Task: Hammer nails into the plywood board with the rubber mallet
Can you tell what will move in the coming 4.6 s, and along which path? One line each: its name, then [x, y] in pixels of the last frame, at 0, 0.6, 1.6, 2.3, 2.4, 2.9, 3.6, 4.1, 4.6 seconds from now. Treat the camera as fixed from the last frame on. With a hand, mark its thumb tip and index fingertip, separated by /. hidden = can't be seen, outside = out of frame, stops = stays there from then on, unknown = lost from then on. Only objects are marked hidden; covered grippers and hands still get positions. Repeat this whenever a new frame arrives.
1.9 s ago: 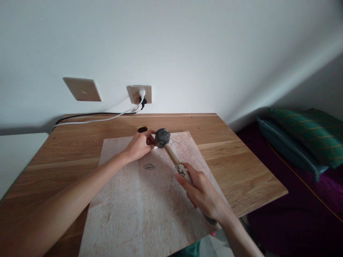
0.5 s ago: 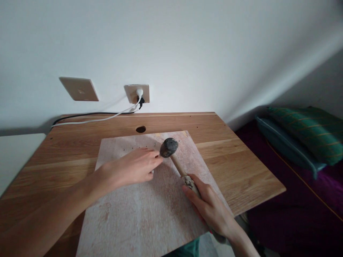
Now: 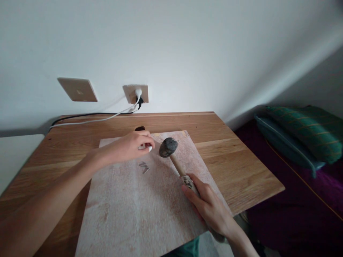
rubber mallet with wooden handle: [181, 170] [180, 170] [181, 170] [164, 159] [164, 159] [165, 160] [164, 161] [165, 161] [181, 174]
small metal nail: [153, 148] [146, 142] [147, 144] [145, 145] [145, 145] [145, 145] [145, 145] [145, 145] hidden
left hand: [150, 148]/[153, 151] [145, 142]/[144, 145] [144, 145]/[146, 145] [141, 146]/[148, 138] [141, 146]/[147, 139] [140, 146]/[146, 141] [140, 147]/[145, 142] [140, 147]/[146, 143] [138, 161]/[144, 160]
right hand: [184, 185]/[183, 178] [184, 185]/[181, 181] [183, 184]/[180, 182] [164, 172]/[165, 175] [164, 172]/[165, 176] [164, 173]/[164, 175] [164, 174]/[165, 177] [164, 174]/[164, 175] [182, 190]/[180, 183]

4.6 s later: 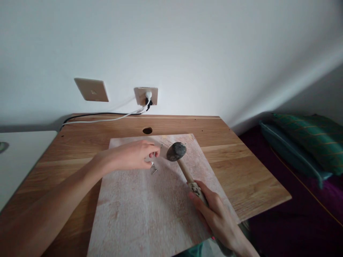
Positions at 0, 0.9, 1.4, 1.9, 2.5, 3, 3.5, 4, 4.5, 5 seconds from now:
left hand: [147, 161]/[153, 161] [148, 163]/[152, 166] [155, 161]/[155, 164] [155, 161]/[154, 164] [157, 157]/[156, 163] stops

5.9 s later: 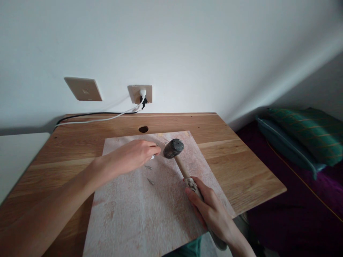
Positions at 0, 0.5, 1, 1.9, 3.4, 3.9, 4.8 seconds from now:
rubber mallet with wooden handle: [185, 173] [185, 173] [185, 173] [185, 173] [162, 160] [162, 161] [171, 169]
small metal nail: [156, 153] [141, 140] [143, 144] stops
left hand: [153, 154]/[155, 159] [140, 141]/[141, 141] [141, 145]/[143, 144] [141, 147]/[144, 148] [138, 147]/[145, 136] [137, 147]/[146, 137] [137, 150]/[142, 137]
right hand: [186, 187]/[183, 187] [186, 187]/[182, 187] [185, 186]/[182, 186] [186, 187]/[182, 186] [163, 174]/[163, 176] [162, 175]/[161, 172] [172, 185]/[171, 179]

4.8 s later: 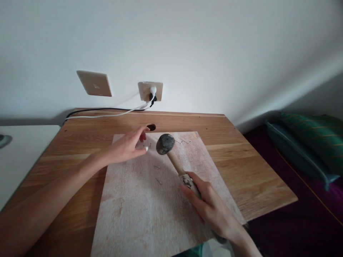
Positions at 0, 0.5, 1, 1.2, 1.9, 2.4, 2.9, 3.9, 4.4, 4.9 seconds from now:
rubber mallet with wooden handle: [180, 169] [183, 173] [184, 173] [184, 173] [183, 173] [169, 158] [163, 159] [175, 168] [183, 173] [184, 173]
small metal nail: [157, 167] [150, 154] [144, 143] [144, 143] [145, 144] stops
small metal nail: [159, 181] [159, 181] [159, 181] [159, 181] [159, 181] [159, 181] [159, 181] [159, 181] [153, 168] [147, 155]
left hand: [145, 148]/[151, 135] [155, 169]/[160, 173] [141, 144]/[143, 144] [142, 144]/[144, 145] [142, 145]/[143, 145] [139, 144]/[145, 140] [137, 145]/[145, 139] [140, 146]/[146, 137] [156, 186]/[163, 191] [145, 156]/[148, 158]
right hand: [181, 186]/[178, 180] [186, 189]/[183, 186] [185, 188]/[184, 193] [185, 188]/[184, 193] [183, 188]/[182, 192] [169, 173]/[168, 173] [164, 174]/[163, 175] [176, 184]/[174, 176] [186, 190]/[183, 184] [186, 189]/[183, 186]

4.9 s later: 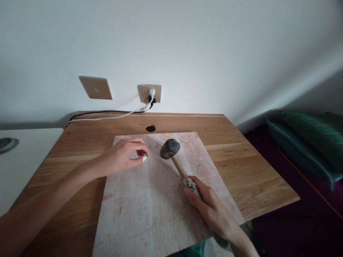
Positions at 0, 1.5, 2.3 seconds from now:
rubber mallet with wooden handle: [183, 173] [179, 170] [156, 161]
small metal nail: [147, 156] [135, 146] [133, 147]
left hand: [144, 156]/[147, 158] [135, 147]/[135, 145] [131, 148]/[133, 142]
right hand: [185, 188]/[182, 186] [176, 184]/[174, 184] [153, 176]/[152, 176]

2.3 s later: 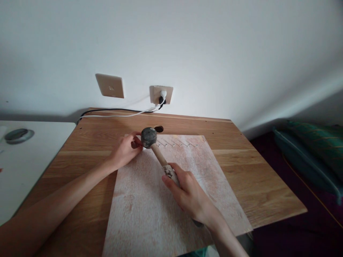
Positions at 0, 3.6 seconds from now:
rubber mallet with wooden handle: [163, 161] [211, 187]
plywood board: [169, 187] [198, 186]
small metal nail: [143, 146] [169, 147]
left hand: [141, 147]/[143, 141] [157, 141]/[152, 131]
right hand: [164, 176]/[162, 176] [265, 211]/[258, 196]

